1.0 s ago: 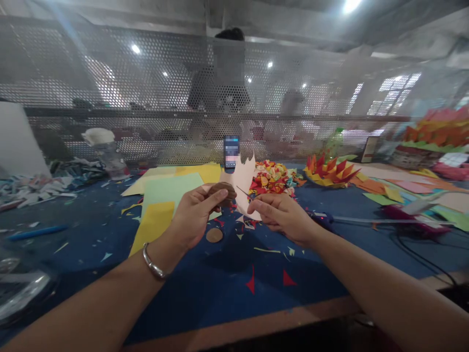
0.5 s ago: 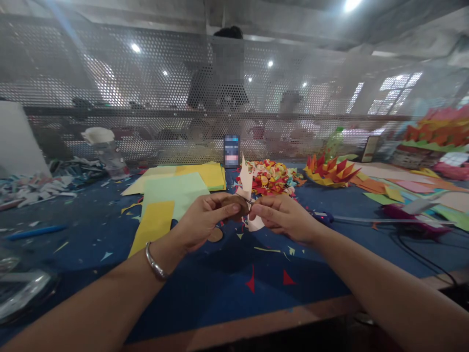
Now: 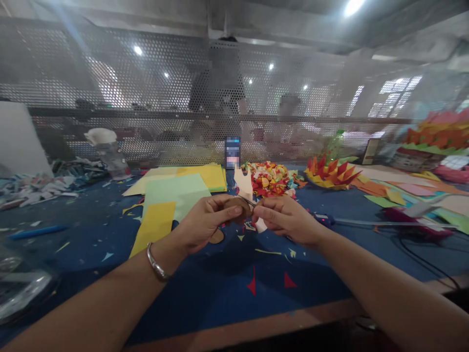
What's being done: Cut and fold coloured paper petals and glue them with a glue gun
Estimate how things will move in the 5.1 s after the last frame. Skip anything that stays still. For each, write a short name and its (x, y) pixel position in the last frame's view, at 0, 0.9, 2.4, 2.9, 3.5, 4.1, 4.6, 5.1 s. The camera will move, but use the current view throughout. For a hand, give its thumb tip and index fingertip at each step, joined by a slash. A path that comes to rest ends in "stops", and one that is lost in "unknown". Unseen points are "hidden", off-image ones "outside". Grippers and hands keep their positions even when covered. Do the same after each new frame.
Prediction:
pale pink paper sheet: (245, 189) (248, 192) (234, 227) stops
left hand: (246, 209)/(248, 216) (243, 213)/(245, 216) (245, 205)/(244, 203) (246, 208)/(246, 205) (241, 206)/(243, 206) (245, 218)/(246, 219) (245, 217)/(245, 220) (244, 217)/(240, 222)

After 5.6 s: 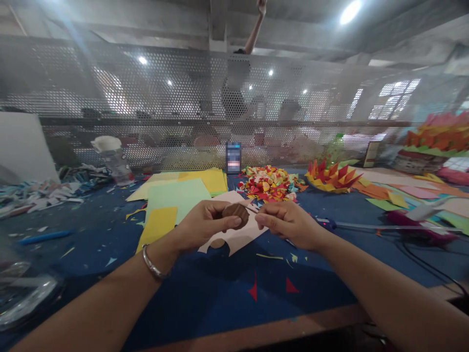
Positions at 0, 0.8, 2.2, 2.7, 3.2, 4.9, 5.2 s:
small scissors: (254, 211) (254, 212) (252, 208) (257, 231) (257, 226) (261, 221) (261, 221)
large brown cardboard disc: (235, 215) (233, 217) (242, 227) (241, 243) (238, 257) stops
pale pink paper sheet: (235, 231) (235, 231) (235, 231) (235, 231) (228, 218) hidden (207, 196)
pale pink paper circle: hidden hidden hidden (226, 246) (204, 253) stops
left hand: (245, 221)/(239, 229) (244, 223)/(239, 230) (251, 234)/(223, 240) (246, 247)/(214, 248) (209, 217)/(194, 224) unknown
right hand: (256, 217)/(262, 230) (255, 217)/(261, 231) (253, 214)/(258, 222) (257, 237)/(263, 235) (255, 232)/(262, 231) (252, 228)/(259, 225) (251, 229)/(259, 228)

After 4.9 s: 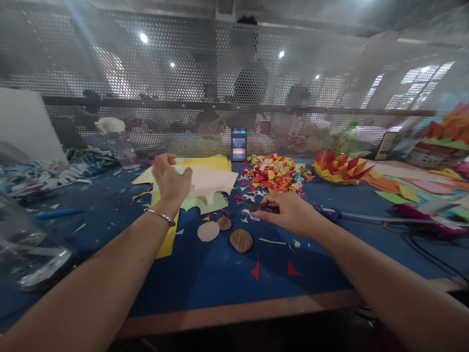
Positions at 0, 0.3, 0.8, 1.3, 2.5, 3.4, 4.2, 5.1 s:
small scissors: (265, 207) (266, 207) (266, 203) (266, 200) (271, 190) (271, 191) (267, 185) (270, 191)
small brown cardboard disc: (224, 224) (224, 224) (225, 222) (247, 205) (256, 200) (256, 203) stops
light green paper sheet: (198, 201) (198, 201) (198, 201) (198, 201) (182, 185) (183, 183) (184, 198) (200, 186)
yellow paper strip: (165, 235) (165, 235) (165, 235) (165, 235) (165, 235) (165, 235) (212, 269) (185, 235)
right hand: (256, 213)/(263, 212) (255, 215)/(263, 214) (255, 207)/(261, 210) (251, 206)/(258, 210) (261, 194)/(266, 199) (259, 197)/(263, 201) (260, 192)/(265, 200) (259, 196)/(264, 200)

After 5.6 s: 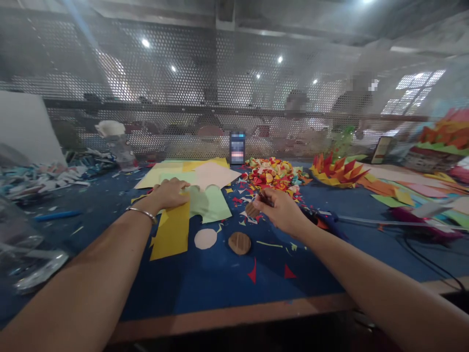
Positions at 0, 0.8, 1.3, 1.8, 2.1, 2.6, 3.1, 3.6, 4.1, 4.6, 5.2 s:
small scissors: (265, 198) (265, 198) (266, 198) (266, 198) (267, 195) (267, 195) (273, 180) (282, 174) (282, 179) (274, 183) (270, 183)
small brown cardboard disc: (252, 209) (253, 209) (253, 208) (252, 209) (253, 206) (252, 206) (258, 194) (261, 192) (265, 190) (259, 198) (258, 201)
light green paper sheet: (200, 200) (200, 200) (197, 192) (189, 185) (204, 170) (186, 160) hidden (238, 173) (231, 175) (209, 171) (220, 165)
yellow paper strip: (171, 231) (154, 232) (133, 235) stops
right hand: (255, 201)/(260, 206) (255, 201)/(261, 206) (256, 201)/(261, 205) (256, 201)/(260, 206) (257, 198)/(265, 204) (256, 199)/(264, 204) (263, 186)/(267, 194) (270, 180)/(276, 189) (269, 182)/(274, 191) (263, 188)/(266, 197) (259, 192)/(268, 197)

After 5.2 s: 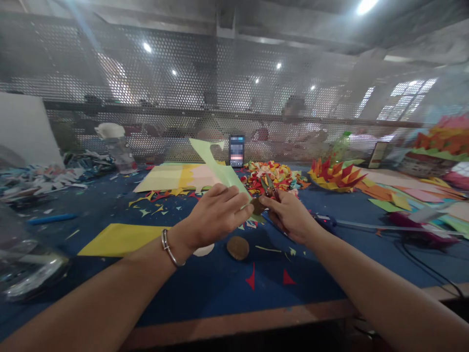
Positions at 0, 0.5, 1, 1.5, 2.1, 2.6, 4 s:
small scissors: (269, 188) (288, 181) (277, 188) (273, 190) (265, 197) (280, 188) (263, 205)
small brown cardboard disc: (257, 205) (265, 195) (257, 202) (254, 203) (253, 209) (244, 198) (249, 204)
light green paper sheet: (221, 170) (236, 168) (234, 169) (229, 134) (245, 149) (232, 153) (210, 173)
left hand: (244, 210)/(252, 208) (236, 197)/(229, 209) (241, 195)/(244, 199) (235, 190)/(239, 197) (254, 207)/(257, 208) (246, 198)/(240, 205) (244, 204)/(255, 198)
right hand: (259, 196)/(268, 201) (270, 186)/(276, 192) (262, 195)/(265, 198) (261, 196)/(262, 201) (254, 203)/(256, 206) (263, 193)/(266, 195) (252, 213)/(249, 197)

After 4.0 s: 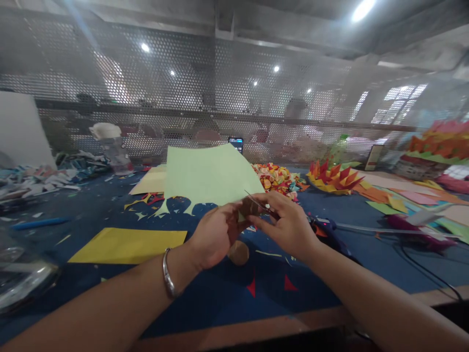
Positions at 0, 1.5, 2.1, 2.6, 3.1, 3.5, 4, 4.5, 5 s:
small scissors: (264, 208) (277, 194) (271, 190) (261, 198) (257, 202) stops
small brown cardboard disc: (249, 207) (248, 207) (235, 194) (230, 189) (231, 188) (239, 196) (240, 196) (242, 197) (242, 200)
light green paper sheet: (209, 176) (233, 197) (223, 188) (220, 183) (219, 183) (227, 187) (229, 186) (230, 185) (230, 192)
left hand: (244, 208)/(255, 202) (246, 203)/(251, 212) (241, 196)/(233, 208) (237, 191)/(232, 189) (238, 190)/(233, 194) (244, 198)/(239, 196) (247, 197)/(243, 200) (247, 198)/(237, 214) (248, 201)/(246, 203)
right hand: (252, 217)/(250, 200) (256, 206)/(256, 202) (261, 194)/(260, 209) (260, 194)/(251, 212) (255, 199)/(254, 219) (258, 197)/(258, 219) (259, 198)/(263, 221) stops

